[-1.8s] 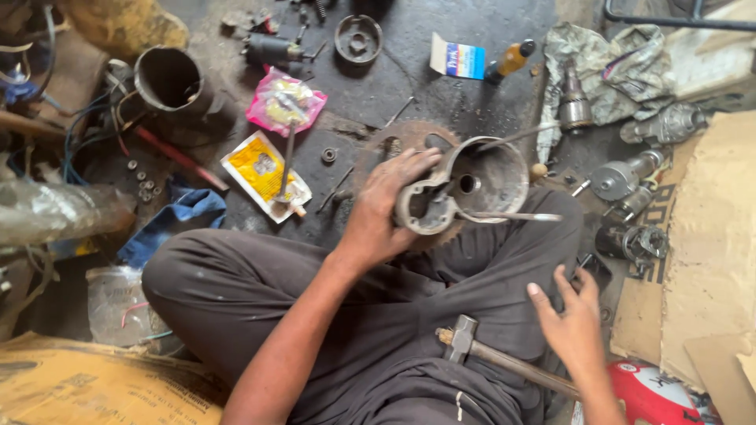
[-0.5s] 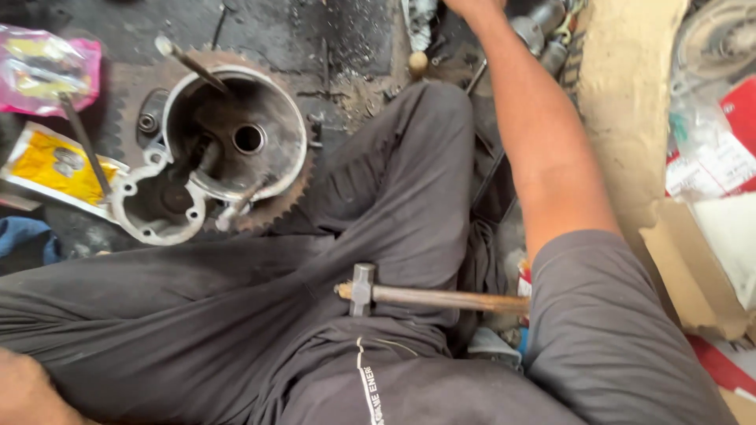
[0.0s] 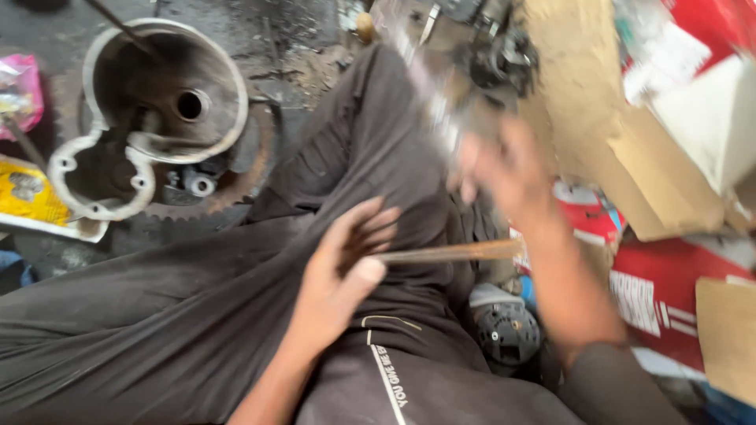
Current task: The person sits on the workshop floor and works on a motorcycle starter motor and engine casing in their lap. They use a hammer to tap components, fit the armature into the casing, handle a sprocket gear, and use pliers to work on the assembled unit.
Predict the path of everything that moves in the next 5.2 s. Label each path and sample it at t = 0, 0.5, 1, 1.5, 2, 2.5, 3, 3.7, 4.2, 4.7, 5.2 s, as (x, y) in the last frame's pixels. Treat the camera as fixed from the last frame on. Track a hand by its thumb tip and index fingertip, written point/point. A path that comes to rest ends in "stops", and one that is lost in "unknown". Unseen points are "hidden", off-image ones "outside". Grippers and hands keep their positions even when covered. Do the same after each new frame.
starter motor armature: (435, 104) (417, 279) (451, 276) (423, 295) (428, 333) (420, 318) (394, 308) (409, 341) (396, 336) (387, 317) (364, 268)
dark grey rag: hidden (490, 262) (504, 267) (448, 275) (454, 314) (506, 293) (470, 285) (446, 322) (452, 319) (449, 320) (463, 335)
left hand: (374, 261)/(370, 210) (421, 295)/(411, 255) (430, 297)/(418, 250) (409, 296)/(404, 261) (401, 308)/(412, 277) (380, 322)/(389, 280) (363, 315)/(363, 291) (382, 319)/(392, 287) (370, 333)/(376, 296) (375, 337)/(364, 285) (379, 284)/(350, 250)
right hand: (460, 145)/(450, 135) (532, 208)/(527, 215) (523, 267)/(524, 242) (460, 302)/(456, 259) (454, 331)/(458, 296) (531, 310)/(511, 280) (484, 281)/(475, 257) (436, 334)/(442, 298) (447, 325)/(457, 296) (443, 306)/(432, 273) (468, 243)/(492, 219)

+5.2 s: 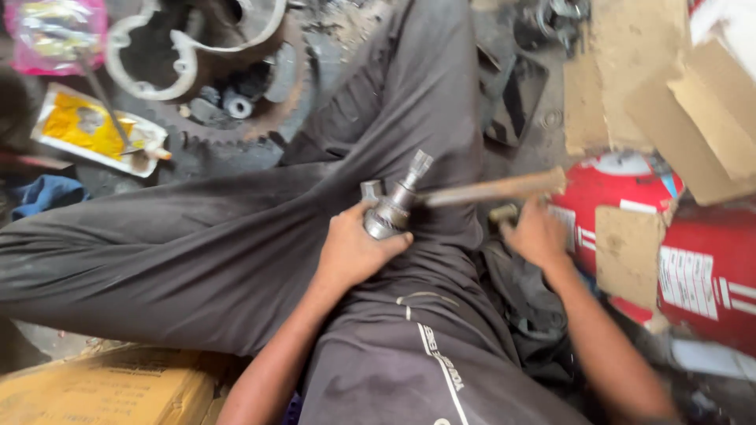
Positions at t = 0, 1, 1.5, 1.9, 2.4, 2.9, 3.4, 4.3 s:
starter motor armature: (392, 207) (410, 206) (412, 207) (416, 209) stops
small tool with cream handle: (504, 214) (505, 191) (490, 186) (563, 148) (497, 159) (488, 158) (479, 169) (483, 172)
left hand: (407, 240)/(380, 208) (417, 237)/(381, 197) (418, 239)/(383, 199) (418, 241)/(388, 204) (425, 236)/(389, 204) stops
right hand: (502, 220)/(530, 197) (475, 184)/(483, 177) (469, 179)/(471, 174) (519, 144)/(528, 138) (469, 171)/(482, 158) (477, 163)/(489, 147) (457, 180)/(471, 165) (477, 172)/(492, 154)

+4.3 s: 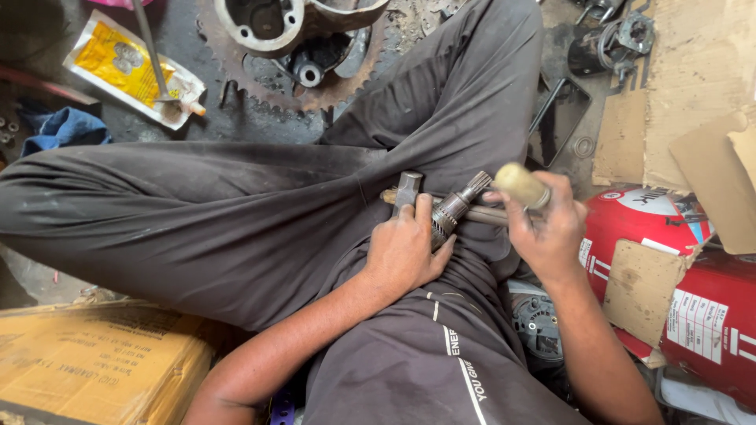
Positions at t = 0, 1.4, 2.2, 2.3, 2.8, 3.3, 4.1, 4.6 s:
starter motor armature: (450, 211) (456, 218) (457, 216) (458, 214) (447, 211) (292, 200) (157, 156) (163, 143)
small tool with cream handle: (522, 187) (527, 193) (570, 171) (652, 163) (534, 222) stops
left hand: (453, 241)/(423, 205) (456, 249)/(435, 210) (454, 250)/(433, 212) (451, 252)/(432, 211) (437, 246)/(431, 194) (243, 196)/(293, 157) (124, 149)/(145, 110) (144, 129)/(154, 100)
right hand: (520, 185)/(541, 170) (508, 199)/(529, 187) (560, 179)/(577, 172) (611, 175)/(623, 173) (521, 221)/(520, 198) (596, 179)/(613, 161) (213, 198)/(207, 143) (232, 178)/(231, 128)

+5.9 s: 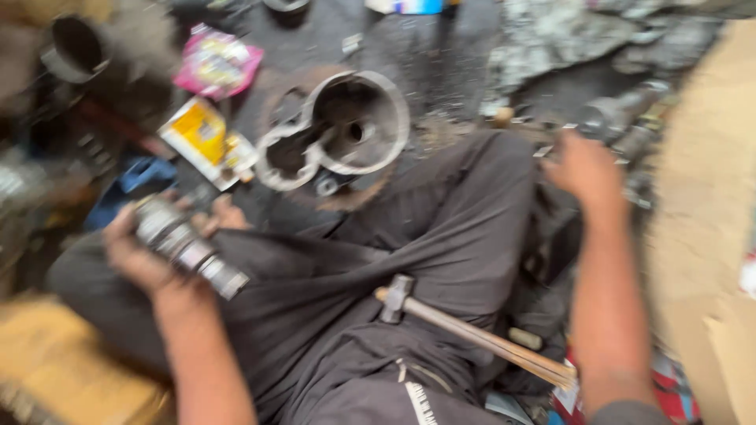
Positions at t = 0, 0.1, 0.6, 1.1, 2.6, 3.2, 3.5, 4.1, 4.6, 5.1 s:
starter motor armature: (180, 242) (192, 238) (216, 211) (241, 211) (297, 231) (296, 233) (296, 229) (263, 243) (267, 241) (274, 243)
small piece of dark sandpaper: hidden hidden hidden (411, 195) (331, 260) (308, 257) (309, 251) (304, 266) (291, 271) (294, 269)
left hand: (122, 215)/(160, 200) (130, 211)/(166, 197) (160, 178)/(195, 170) (190, 174)/(212, 165) (281, 194)/(285, 192) (276, 196)/(280, 192) (272, 193)/(278, 191) (235, 211)/(243, 200) (239, 213)/(245, 201) (241, 212)/(248, 201)
right hand: (537, 161)/(555, 143) (527, 168)/(549, 156) (333, 181)/(310, 163) (419, 210)/(406, 199) (317, 254)/(322, 226) (304, 270)/(309, 251) (307, 254)/(312, 239) (296, 263)/(300, 252) (288, 254)/(295, 251) (292, 255)/(295, 252)

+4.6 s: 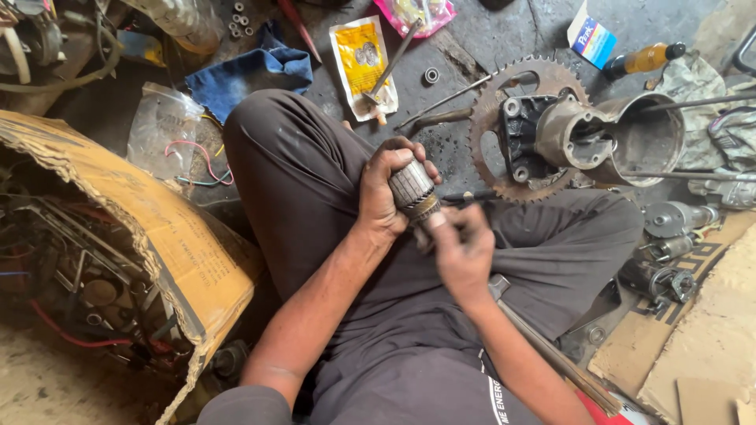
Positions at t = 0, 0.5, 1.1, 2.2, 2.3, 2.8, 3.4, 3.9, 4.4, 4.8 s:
starter motor armature: (415, 194) (417, 198) (417, 198) (416, 198) (417, 198) (417, 199) (414, 198) (416, 189) (398, 186) (393, 188)
small piece of dark sandpaper: (430, 231) (434, 231) (447, 236) (430, 228) (431, 229) (444, 232) (441, 232) (439, 237) (414, 224) (422, 231)
left hand: (404, 155)/(411, 146) (404, 155)/(411, 148) (399, 153)/(408, 145) (402, 156)/(407, 150) (402, 155)/(408, 149) (400, 155)/(408, 148) (396, 155)/(404, 147) (401, 155)/(416, 137) (383, 157)/(396, 139) (378, 158)/(391, 141)
right hand: (436, 216)/(444, 216) (439, 218)/(444, 217) (447, 214)/(449, 219) (431, 223)/(448, 227) (439, 218)/(456, 221) (447, 213)/(455, 219) (443, 220)/(451, 224) (444, 216)/(451, 215) (421, 212)/(427, 208) (413, 225)/(420, 226)

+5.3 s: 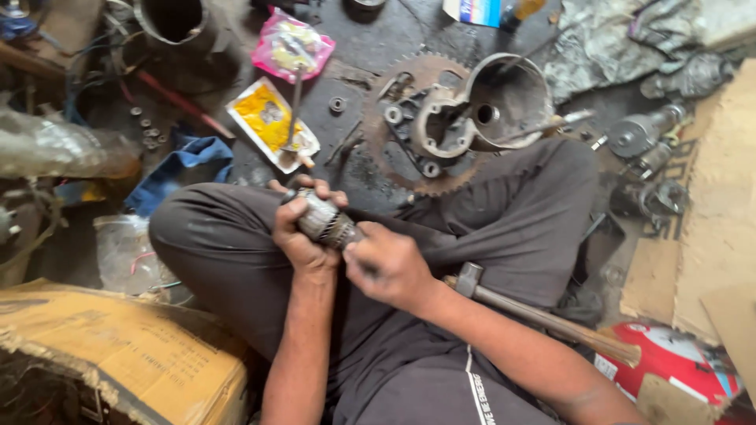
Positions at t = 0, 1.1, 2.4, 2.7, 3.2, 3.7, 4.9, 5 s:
small piece of dark sandpaper: (361, 257) (367, 239) (366, 253) (373, 248) (367, 250) (372, 246) (364, 245) (354, 248)
left hand: (298, 204)/(297, 181) (308, 197)/(317, 178) (306, 202)/(316, 182) stops
right hand: (349, 252)/(358, 252) (360, 238)/(368, 219) (359, 251)/(367, 240) (366, 237)/(376, 231) (359, 247)/(375, 237) (375, 232)/(378, 223) (361, 235)/(371, 237) (355, 251)/(363, 248)

